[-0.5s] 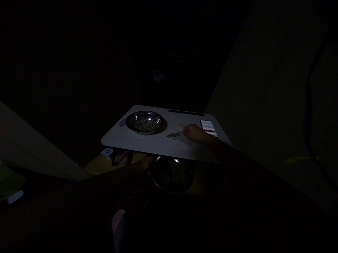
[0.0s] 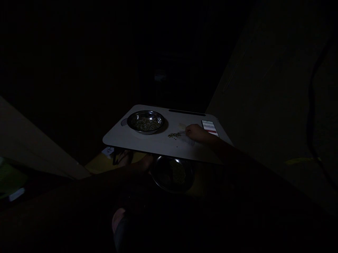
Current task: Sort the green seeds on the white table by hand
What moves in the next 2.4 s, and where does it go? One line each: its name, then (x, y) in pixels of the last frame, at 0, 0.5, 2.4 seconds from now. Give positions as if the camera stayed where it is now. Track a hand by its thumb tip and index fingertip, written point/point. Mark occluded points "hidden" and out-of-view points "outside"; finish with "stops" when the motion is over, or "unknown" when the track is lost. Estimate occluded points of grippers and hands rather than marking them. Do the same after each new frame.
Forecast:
small clear plastic piece: (188, 140) (186, 140) (180, 144)
right hand: (187, 133)/(185, 135) (186, 132)/(185, 134) (180, 139)/(179, 142)

